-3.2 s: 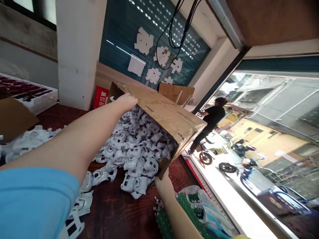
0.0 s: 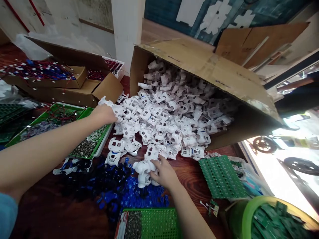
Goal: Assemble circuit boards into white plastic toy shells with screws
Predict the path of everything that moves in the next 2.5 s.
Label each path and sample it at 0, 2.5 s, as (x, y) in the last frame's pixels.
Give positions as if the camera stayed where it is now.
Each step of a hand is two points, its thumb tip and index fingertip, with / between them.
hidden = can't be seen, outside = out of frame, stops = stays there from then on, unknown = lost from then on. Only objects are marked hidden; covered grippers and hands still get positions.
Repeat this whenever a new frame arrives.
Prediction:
heap of white plastic shells: (152, 129) (159, 131)
left hand: (116, 117)/(113, 114) (138, 119)/(136, 116)
right hand: (152, 174)/(151, 162) (177, 186)/(188, 179)

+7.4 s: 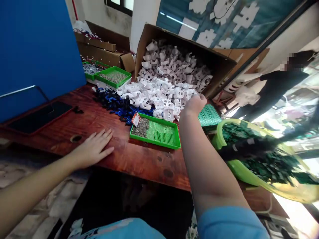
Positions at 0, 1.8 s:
left hand: (112, 148)/(113, 133) (58, 113)/(39, 98)

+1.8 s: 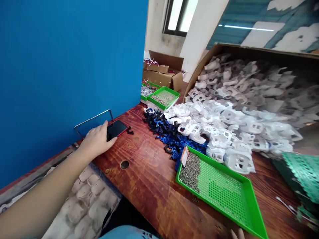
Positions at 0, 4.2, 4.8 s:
green circuit board: hidden outside (206, 232)
left hand: (116, 135)/(107, 121) outside (203, 234)/(214, 218)

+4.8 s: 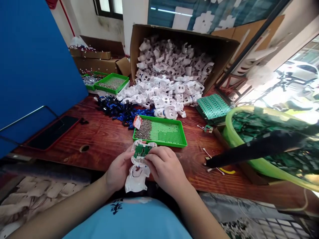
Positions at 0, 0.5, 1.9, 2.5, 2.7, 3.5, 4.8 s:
white plastic toy shell: (139, 166) (130, 163) (132, 158) (131, 161) (132, 161) (121, 165) (104, 150)
green circuit board: (143, 151) (133, 150) (133, 150) (133, 153) (134, 155) (126, 152) (104, 142)
left hand: (138, 151)/(146, 141) (138, 152)/(138, 145) (132, 156)/(131, 146) (132, 159)/(133, 148) (130, 161)/(131, 150) (124, 158)/(128, 152) (103, 153)/(106, 140)
right hand: (146, 160)/(145, 158) (138, 159)/(136, 156) (135, 156)/(140, 149) (136, 157)/(142, 157) (137, 160)/(141, 159) (134, 151)/(136, 150) (117, 121)/(118, 118)

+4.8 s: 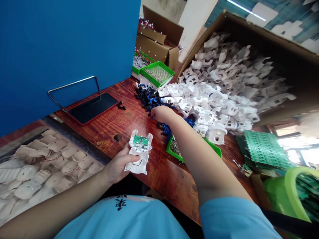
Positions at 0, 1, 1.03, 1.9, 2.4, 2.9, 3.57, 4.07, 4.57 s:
white plastic toy shell: (139, 151) (149, 161) (150, 162) (151, 176) (147, 157) (139, 154) (141, 160) (158, 177) (192, 193)
green circuit board: (141, 141) (150, 147) (151, 148) (153, 163) (149, 147) (142, 144) (146, 148) (161, 163) (195, 181)
small blue plastic button: hidden (149, 168) (150, 168) (149, 181) (147, 162) (137, 159) (140, 164) (156, 182) (189, 197)
left hand: (141, 157)/(140, 138) (150, 180)/(150, 149) (151, 181)/(151, 149) (156, 186)/(153, 166) (156, 165)/(150, 148) (147, 161)/(142, 147) (148, 167)/(144, 151) (163, 188)/(159, 166) unknown
right hand: (152, 118)/(153, 115) (154, 171)/(151, 167) (155, 171)/(152, 167) (197, 191)/(195, 185) (182, 192)/(194, 176) (169, 194)/(176, 171) (163, 190)/(165, 163) (177, 198)/(174, 181) (198, 208)/(196, 190)

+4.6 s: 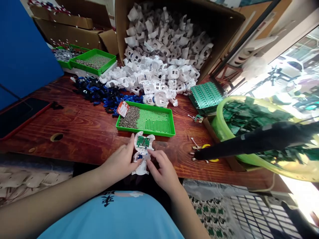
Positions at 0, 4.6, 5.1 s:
small circuit board with wire connector: hidden (169, 195) (149, 184)
right hand: (149, 161)/(147, 149) (175, 203)/(179, 176) (151, 192)/(156, 165)

